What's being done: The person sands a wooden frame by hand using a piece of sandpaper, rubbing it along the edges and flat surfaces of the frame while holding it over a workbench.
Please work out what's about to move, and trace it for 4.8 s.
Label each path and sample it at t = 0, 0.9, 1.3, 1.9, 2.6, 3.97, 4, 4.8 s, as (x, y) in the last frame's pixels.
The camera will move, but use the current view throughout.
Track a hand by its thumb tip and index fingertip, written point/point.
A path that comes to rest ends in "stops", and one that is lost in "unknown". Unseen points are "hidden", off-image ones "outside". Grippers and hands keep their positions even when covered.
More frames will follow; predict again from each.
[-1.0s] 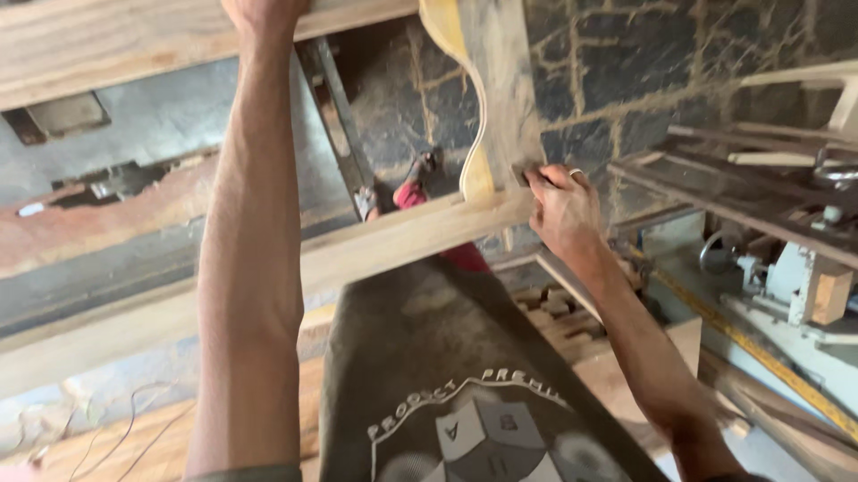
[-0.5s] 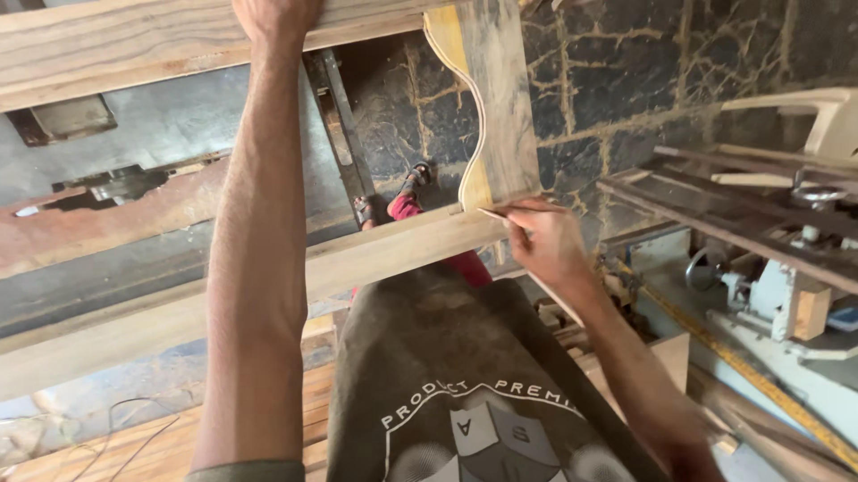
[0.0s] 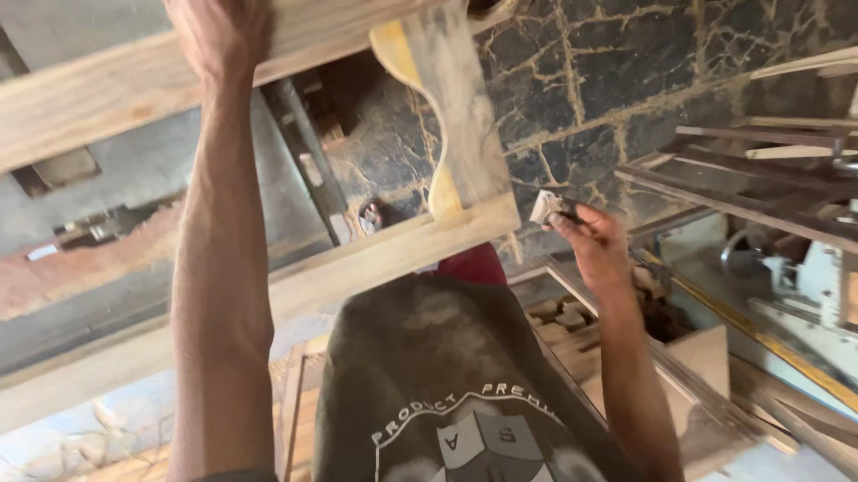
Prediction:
small piece of sandpaper: (550, 209) (569, 162) (575, 154) (574, 156) (608, 196) (381, 283) (373, 277) (85, 361)
long pale wooden frame: (295, 288) (243, 299) (289, 311) (326, 296) (206, 325) (135, 355) stops
left hand: outside/(236, 7) outside outside outside/(259, 16) outside (321, 366)/(291, 341) (327, 362)/(296, 337) outside
right hand: (550, 223)/(542, 216) (572, 170)/(566, 160) (580, 163)/(571, 160) (589, 159)/(579, 158) (626, 197)/(614, 198) (397, 281)/(386, 277) (388, 280)/(376, 278) (97, 370)/(91, 365)

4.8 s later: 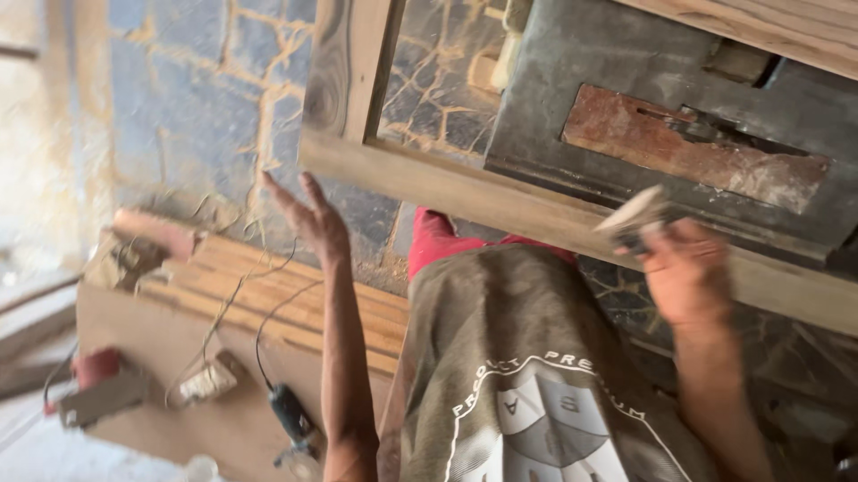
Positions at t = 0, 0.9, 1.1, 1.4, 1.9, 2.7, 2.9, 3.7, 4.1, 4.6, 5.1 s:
small piece of sandpaper: (637, 218) (520, 202) (495, 207) (509, 219) (337, 143) (303, 123) (309, 103) (351, 121) (335, 120) (396, 164) (319, 165)
long pale wooden frame: (590, 225) (590, 225) (590, 225) (590, 225) (590, 225) (632, 218) (644, 208) (616, 211) (606, 206) (624, 223) (605, 217)
left hand: (309, 176)/(264, 171) (280, 149)/(296, 112) (279, 157)/(309, 119) (258, 187)/(281, 146) (296, 162)/(351, 148) (294, 105)/(366, 136) (304, 106)/(370, 140) (280, 89)/(358, 126) (273, 83)/(353, 120) (286, 81)/(361, 127) (264, 74)/(341, 128)
right hand: (648, 233)/(640, 225) (513, 229)/(520, 206) (490, 237)/(489, 216) (505, 230)/(509, 214) (350, 160)/(345, 137) (313, 141)/(313, 114) (303, 136)/(305, 105) (355, 146)/(350, 125) (349, 135)/(344, 117) (389, 177)/(392, 172) (326, 185)/(331, 178)

